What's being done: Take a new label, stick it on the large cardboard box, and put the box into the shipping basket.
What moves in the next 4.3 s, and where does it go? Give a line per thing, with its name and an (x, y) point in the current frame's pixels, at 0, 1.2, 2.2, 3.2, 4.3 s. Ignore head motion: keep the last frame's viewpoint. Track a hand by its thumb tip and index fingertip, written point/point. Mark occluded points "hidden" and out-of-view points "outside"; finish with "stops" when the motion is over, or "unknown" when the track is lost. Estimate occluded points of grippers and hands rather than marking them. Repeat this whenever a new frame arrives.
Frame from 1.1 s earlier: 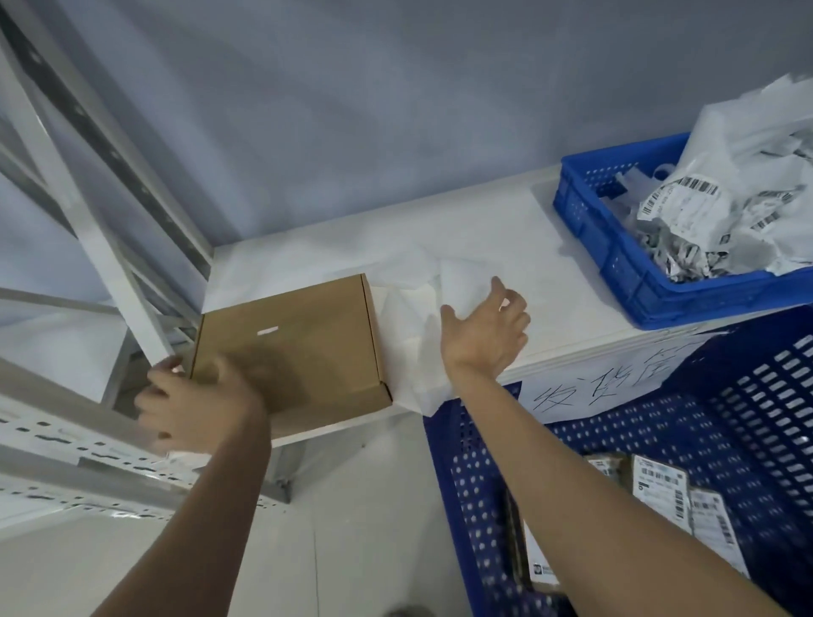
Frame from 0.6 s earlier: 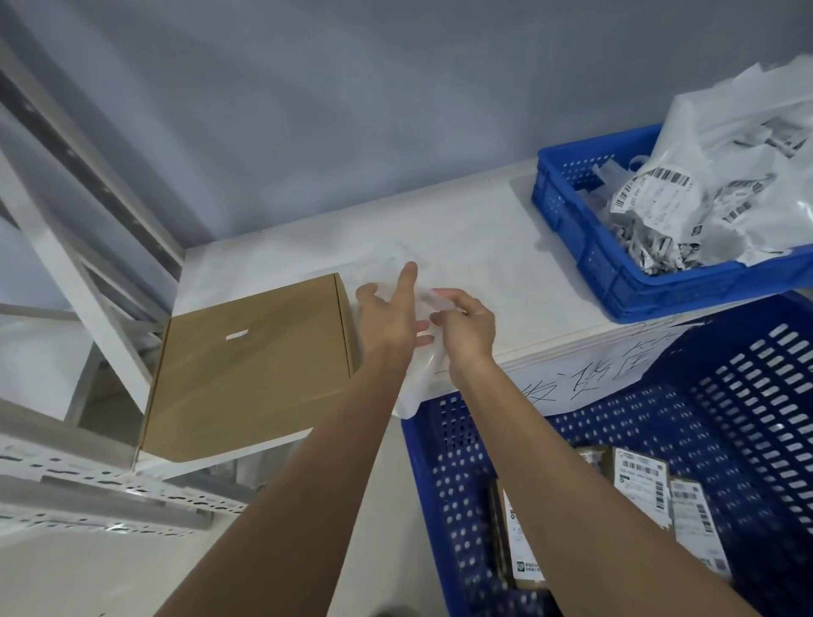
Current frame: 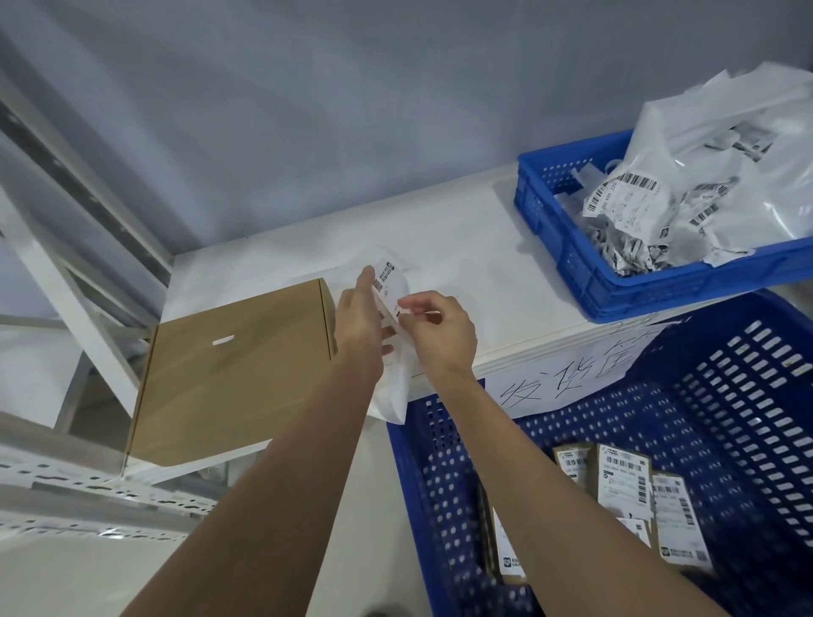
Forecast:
white barcode shipping label: (389, 282) (424, 278) (419, 289) (445, 292) (511, 293)
translucent plastic bag: (384, 331) (385, 295) (378, 300) (371, 304) (370, 320)
left hand: (372, 273)/(386, 290) (435, 305)/(434, 301) (430, 307)/(432, 310) (396, 323)/(404, 324) (448, 240)/(480, 287)
right hand: (403, 320)/(395, 305) (446, 290)/(441, 315) (468, 308)/(446, 301) (504, 282)/(506, 279) (573, 291)/(553, 281)

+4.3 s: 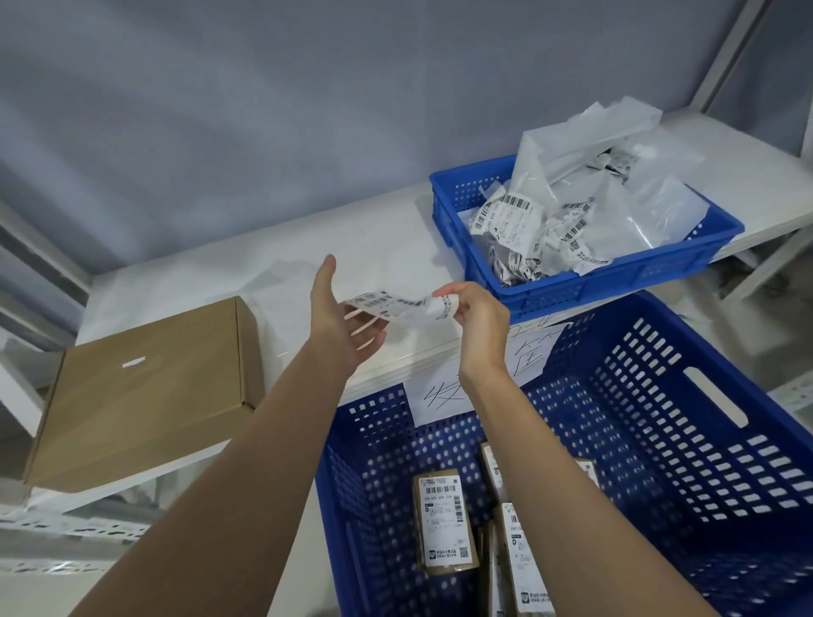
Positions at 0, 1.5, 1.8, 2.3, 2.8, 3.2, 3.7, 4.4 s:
large brown cardboard box: (146, 392) (146, 392) (146, 392) (146, 392) (147, 396) (154, 291) (557, 473) (566, 546)
white barcode shipping label: (400, 307) (150, 384) (147, 387) (153, 387) (151, 388) (174, 303) (559, 480) (567, 553)
left hand: (343, 260)/(378, 301) (94, 398)/(86, 391) (96, 400)/(83, 369) (145, 395)/(99, 372) (111, 399)/(59, 448) (123, 323)/(67, 366) (533, 485)/(448, 502) (512, 525)/(466, 535)
right hand: (453, 303)/(430, 295) (188, 364)/(203, 356) (175, 369)/(180, 322) (168, 384)/(185, 338) (181, 380)/(250, 359) (218, 308)/(304, 246) (601, 496)/(653, 460) (640, 505)/(673, 490)

